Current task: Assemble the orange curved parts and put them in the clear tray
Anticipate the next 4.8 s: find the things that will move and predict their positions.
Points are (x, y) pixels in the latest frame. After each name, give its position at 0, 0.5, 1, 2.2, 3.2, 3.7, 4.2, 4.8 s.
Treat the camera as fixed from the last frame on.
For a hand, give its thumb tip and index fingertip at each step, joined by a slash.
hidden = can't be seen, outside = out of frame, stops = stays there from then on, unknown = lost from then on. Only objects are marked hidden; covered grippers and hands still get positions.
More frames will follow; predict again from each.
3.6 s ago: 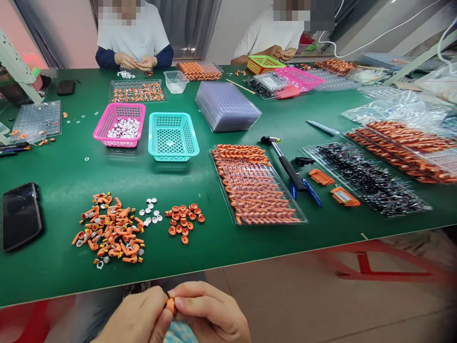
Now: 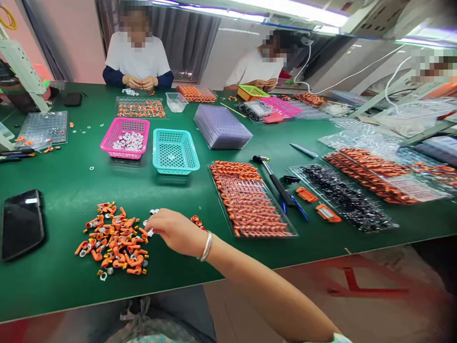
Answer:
orange curved part with yellow tip: hidden (148, 244) (169, 253) (182, 276) (169, 282) (171, 286) (170, 278) (180, 276)
orange curved part with yellow tip: hidden hidden (147, 263) (165, 251) stops
right hand: (155, 229)/(147, 235) (154, 245)/(147, 247) (170, 258)/(170, 252) (170, 273)/(169, 279) (166, 270)/(170, 278) (168, 277)/(171, 285) (171, 269)/(173, 277) (169, 269)/(168, 276)

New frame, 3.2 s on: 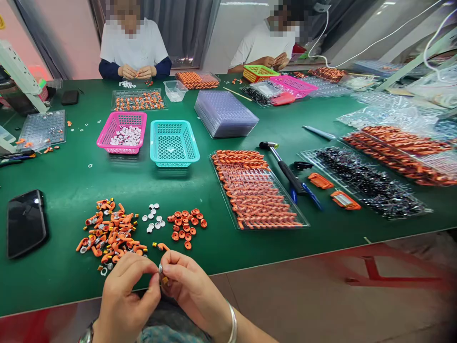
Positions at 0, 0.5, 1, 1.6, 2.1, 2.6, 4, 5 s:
orange curved part with yellow tip: (165, 277) (167, 282) (166, 274) (177, 271) (165, 272) (173, 280) (188, 277) (190, 270)
left hand: (152, 271)/(159, 277) (154, 273)/(159, 283) (157, 269)/(163, 268) (158, 272)/(165, 273) (154, 271)/(161, 277) (152, 271)/(155, 283) (169, 278)/(173, 280) (166, 277)/(165, 267)
right hand: (161, 266)/(167, 273) (163, 272)/(168, 280) (166, 265)/(170, 272) (165, 265)/(165, 271) (164, 268)/(166, 274) (173, 273)/(175, 279) (173, 272)/(180, 283) (179, 267)/(178, 277)

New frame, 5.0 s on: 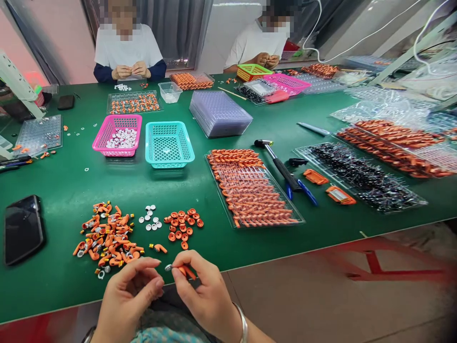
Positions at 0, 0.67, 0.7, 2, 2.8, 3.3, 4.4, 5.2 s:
orange curved part with yellow tip: (186, 272) (183, 280) (183, 280) (183, 293) (209, 263) (190, 277) (184, 287) (188, 297)
round orange cap: hidden hidden hidden hidden hidden (166, 276) (165, 291) (171, 307)
left hand: (161, 279)/(160, 269) (162, 284)/(167, 274) (162, 284)/(167, 274) (168, 298)/(155, 282) (169, 230)/(175, 232) (169, 280)/(171, 274) (172, 291)/(171, 293) (180, 307)/(177, 303)
right hand: (174, 269)/(174, 279) (170, 281)/(174, 289) (170, 281)/(174, 289) (170, 294)/(170, 298) (199, 260)/(198, 267) (177, 276)/(180, 283) (172, 293)/(174, 291) (168, 305)/(177, 303)

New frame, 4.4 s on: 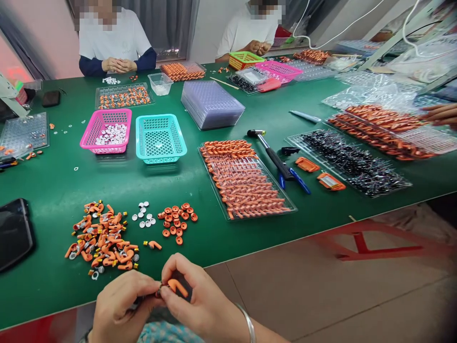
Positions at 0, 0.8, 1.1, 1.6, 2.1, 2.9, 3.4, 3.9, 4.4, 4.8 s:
orange curved part with yellow tip: (176, 286) (181, 295) (172, 291) (172, 291) (166, 299) (169, 300) (170, 300) (171, 304) stops
round orange cap: (157, 292) (164, 307) (161, 296) (162, 300) (164, 300) (166, 300) (167, 294) (168, 297) stops
left hand: (164, 290)/(163, 292) (172, 306)/(170, 302) (168, 305)/(165, 295) (166, 307)/(166, 290) (168, 306)/(164, 293) (162, 303)/(168, 300) (158, 302)/(168, 298) (157, 308)/(168, 302) (157, 302)/(162, 299) (155, 303)/(162, 299)
right hand: (165, 292)/(167, 290) (160, 305)/(171, 301) (165, 295)/(162, 295) (165, 296)/(163, 297) (167, 297)/(162, 292) (168, 305)/(156, 292) (169, 301)/(160, 287) (167, 307)/(166, 291) (167, 307)/(165, 290) (169, 313)/(167, 292)

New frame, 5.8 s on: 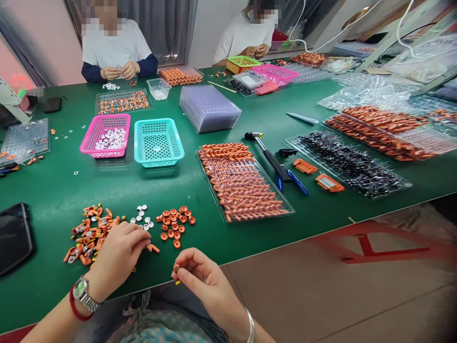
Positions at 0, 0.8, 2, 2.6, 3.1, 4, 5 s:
orange curved part with yellow tip: (177, 273) (170, 281) (170, 293) (165, 293) (166, 294) (160, 287) (161, 284)
round orange cap: (176, 269) (173, 276) (171, 298) (177, 292) (175, 286) (162, 283) (162, 280)
left hand: (147, 236)/(150, 241) (166, 285)/(166, 290) (170, 295)/(172, 280) (165, 296)/(173, 290) (165, 298)/(173, 291) (153, 285)/(162, 280) (152, 286)/(165, 280)
right hand: (177, 270)/(176, 265) (173, 278)/(175, 276) (171, 298)/(174, 296) (175, 318)/(168, 286) (174, 292)/(168, 288) (169, 290)/(159, 290) (166, 286)/(162, 283)

